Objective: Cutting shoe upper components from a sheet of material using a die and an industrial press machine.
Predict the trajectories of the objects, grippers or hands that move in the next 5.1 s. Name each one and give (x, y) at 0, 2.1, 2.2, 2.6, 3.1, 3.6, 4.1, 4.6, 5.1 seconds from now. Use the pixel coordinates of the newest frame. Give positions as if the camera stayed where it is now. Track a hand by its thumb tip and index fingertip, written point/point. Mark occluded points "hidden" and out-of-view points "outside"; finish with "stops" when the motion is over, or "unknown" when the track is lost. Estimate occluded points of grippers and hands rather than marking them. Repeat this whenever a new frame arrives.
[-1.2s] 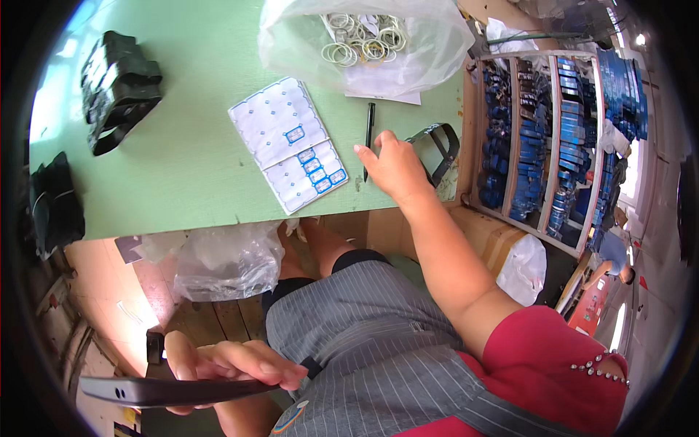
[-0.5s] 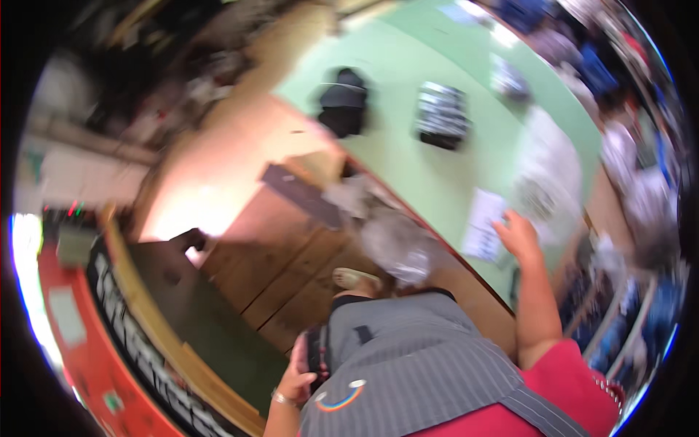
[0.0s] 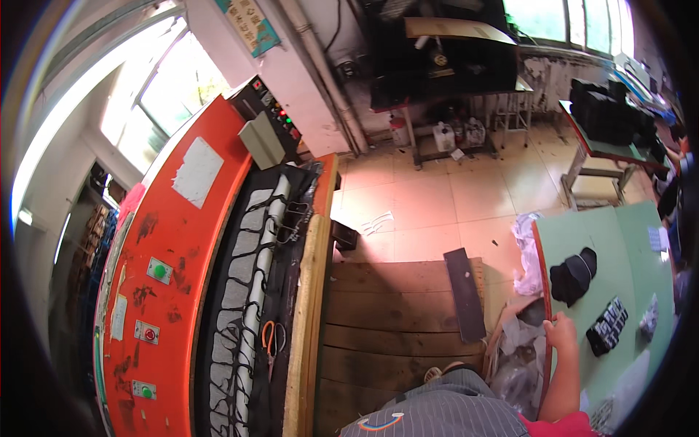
large black material sheet: (232, 317) (232, 317) (232, 317) (242, 351) (243, 318) (234, 308) (244, 309) (243, 320) (232, 353)
left hand: (359, 395)/(362, 382) (427, 429)/(423, 428) (372, 432)/(378, 429) (229, 435)/outside outside outside outside outside outside
right hand: (545, 325)/(555, 322) (249, 253)/(249, 244) (252, 239)/(254, 227) (256, 228)/(262, 220) (251, 232)/(254, 231) (275, 232)/(274, 229) (282, 229)/(282, 229) (281, 226)/(285, 221) (263, 209)/(271, 216)

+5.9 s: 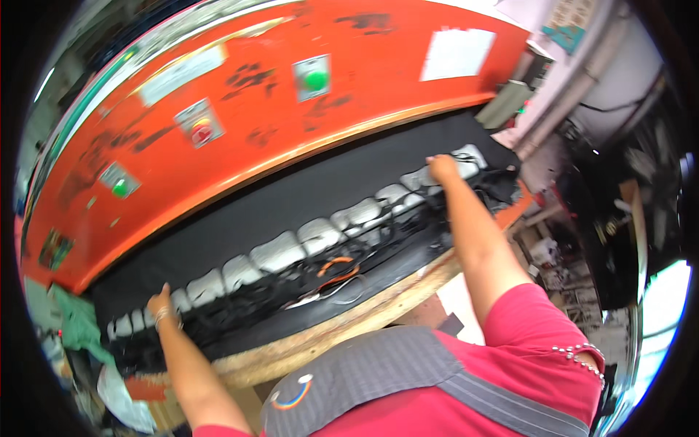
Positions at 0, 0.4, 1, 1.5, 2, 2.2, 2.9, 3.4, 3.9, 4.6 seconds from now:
large black material sheet: (306, 213) (332, 204) (269, 239) (219, 262) (163, 293) (160, 292) (158, 274) (147, 293) (161, 276) (160, 285)
metal cutting die: (476, 194) (476, 194) (465, 219) (482, 217) (101, 295) (101, 304) (91, 317) (95, 319) (97, 308) (85, 290)
left hand: (162, 288)/(161, 300) (162, 292)/(162, 308) (197, 324)/(188, 334) (130, 351)/(123, 355) (128, 367)/(127, 367) (140, 391)/(139, 390) (117, 329)/(118, 331) (117, 332)/(118, 331) (116, 326)/(118, 326) (143, 249)/(145, 245)
right hand: (422, 158)/(427, 164) (428, 170)/(432, 176) (473, 228)/(476, 220) (502, 206)/(508, 212) (164, 264)/(168, 255) (159, 296)/(150, 281) (130, 319)/(126, 296) (126, 324)/(121, 302) (123, 318)/(118, 299) (205, 150)/(214, 117)

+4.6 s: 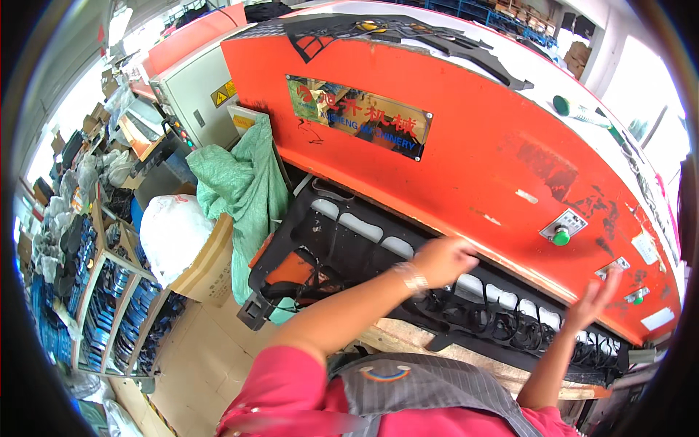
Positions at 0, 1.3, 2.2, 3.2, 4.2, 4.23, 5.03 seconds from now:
metal cutting die: (333, 191) (333, 191) (301, 219) (326, 222) (360, 235) stops
black cut shoe piece: hidden hidden hidden (328, 234) (317, 321) stops
left hand: (471, 262)/(467, 254) (420, 340)/(412, 339) (299, 247)/(295, 244) (306, 211)/(307, 210) (322, 295)/(319, 284) (323, 288)/(320, 276) (335, 264)/(339, 247)
right hand: (596, 281)/(612, 266) (493, 251)/(493, 238) (312, 255)/(317, 255) (318, 199)/(331, 202) (383, 269)/(371, 262) (384, 269)/(372, 260) (359, 282)/(380, 249)

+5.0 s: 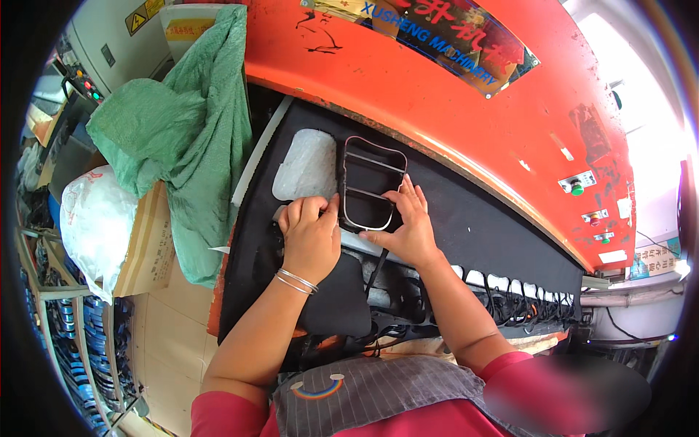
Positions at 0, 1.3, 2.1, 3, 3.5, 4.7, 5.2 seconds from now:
metal cutting die: (372, 184) hidden (382, 169) (367, 197) (378, 199) (464, 235) (429, 213)
black cut shoe piece: hidden hidden hidden hidden (375, 201) (338, 292) (347, 306)
left hand: (335, 223)/(337, 201) (485, 237)/(474, 235) (406, 280)/(395, 279) (348, 235)/(339, 229) (368, 246)/(330, 182) (322, 265)/(295, 246) (369, 232)/(370, 220)
right hand: (365, 239)/(386, 195) (613, 247)/(611, 246) (375, 208)/(373, 190) (358, 245)/(360, 240) (382, 222)/(386, 218) (456, 209)/(462, 194) (415, 257)/(432, 228)

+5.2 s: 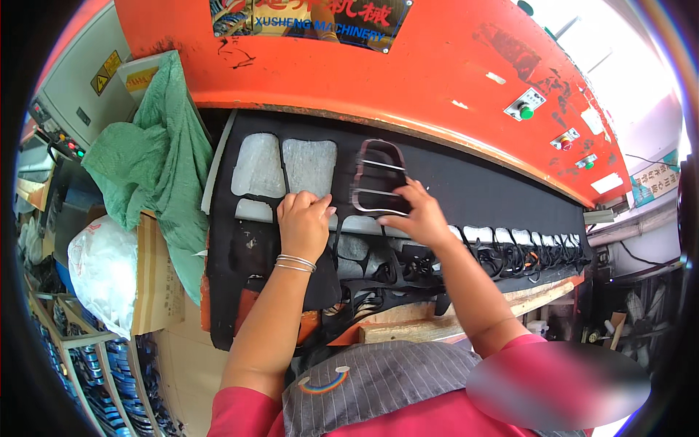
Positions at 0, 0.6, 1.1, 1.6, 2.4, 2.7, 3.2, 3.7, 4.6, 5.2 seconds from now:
metal cutting die: (381, 178) (364, 177) (359, 150) hidden hidden (364, 150) (391, 143) (369, 274) (409, 177) (405, 182)
black cut shoe piece: hidden hidden hidden hidden hidden hidden (388, 148) (326, 269) (272, 197) (272, 197)
left hand: (331, 210)/(330, 198) (334, 211)/(333, 200) (323, 176)/(321, 161) (543, 142)/(529, 144) (406, 230)/(396, 235) (409, 262)/(393, 268) (363, 224)/(341, 194) (371, 315)/(342, 240) (339, 220)/(325, 193) (383, 222)/(383, 197)
right hand: (382, 224)/(394, 193) (367, 220)/(380, 192) (378, 201)/(391, 150) (602, 166)/(601, 171) (458, 117)/(459, 100) (377, 164)/(376, 145) (399, 155)/(407, 157) (413, 269)/(358, 268) (406, 224)/(399, 180) (410, 225)/(419, 187)

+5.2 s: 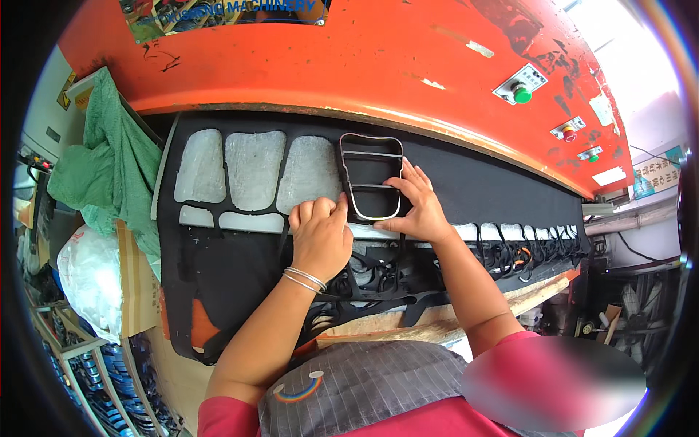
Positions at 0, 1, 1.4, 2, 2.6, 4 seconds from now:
metal cutting die: (371, 177) hidden hidden (382, 146) (369, 188) (437, 293)
left hand: (345, 226)/(344, 197) (530, 110)/(512, 118) (421, 202)/(405, 211) (396, 277)/(380, 285) (356, 265)/(338, 231) (368, 283)/(341, 256)
right hand: (379, 227)/(389, 182) (601, 148)/(605, 159) (602, 167)/(604, 168) (423, 192)/(421, 155) (363, 236)/(360, 193) (455, 273)/(416, 270)

